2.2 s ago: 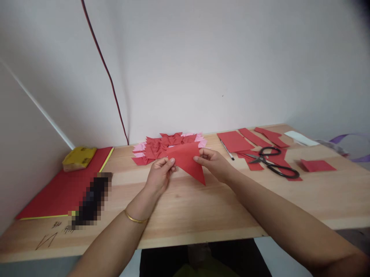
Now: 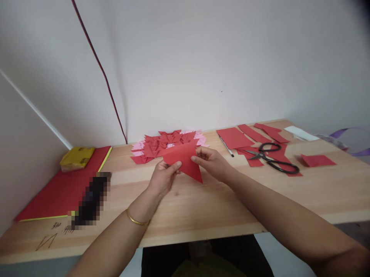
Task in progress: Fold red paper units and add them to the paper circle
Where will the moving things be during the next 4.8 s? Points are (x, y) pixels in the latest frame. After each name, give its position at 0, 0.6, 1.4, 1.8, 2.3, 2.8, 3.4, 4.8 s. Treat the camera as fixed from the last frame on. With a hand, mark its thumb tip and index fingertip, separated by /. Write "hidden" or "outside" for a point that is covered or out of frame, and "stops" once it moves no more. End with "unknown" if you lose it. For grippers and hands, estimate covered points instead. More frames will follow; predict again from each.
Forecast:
red paper triangle: (184, 158) (186, 163) (190, 175) (189, 171) (189, 171) stops
left hand: (181, 163)/(178, 159) (177, 168)/(178, 169) (178, 186)/(178, 186) (177, 180)/(174, 183) (180, 178)/(170, 182) (177, 176)/(172, 181) (179, 176)/(174, 179) (178, 182)/(189, 181)
right hand: (192, 158)/(197, 160) (202, 164)/(198, 166) (204, 179)/(199, 178) (200, 173)/(201, 175) stops

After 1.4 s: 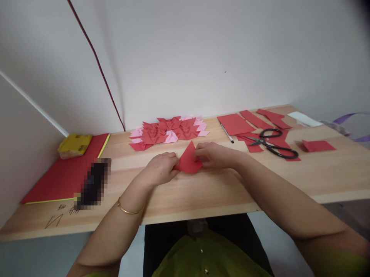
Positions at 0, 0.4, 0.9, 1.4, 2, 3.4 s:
left hand: (177, 171)/(177, 170) (176, 165)/(173, 168) (178, 163)/(169, 167) (176, 161)/(171, 167) (178, 162)/(173, 165) (177, 167)/(188, 166)
right hand: (202, 164)/(197, 163) (199, 158)/(200, 160) stops

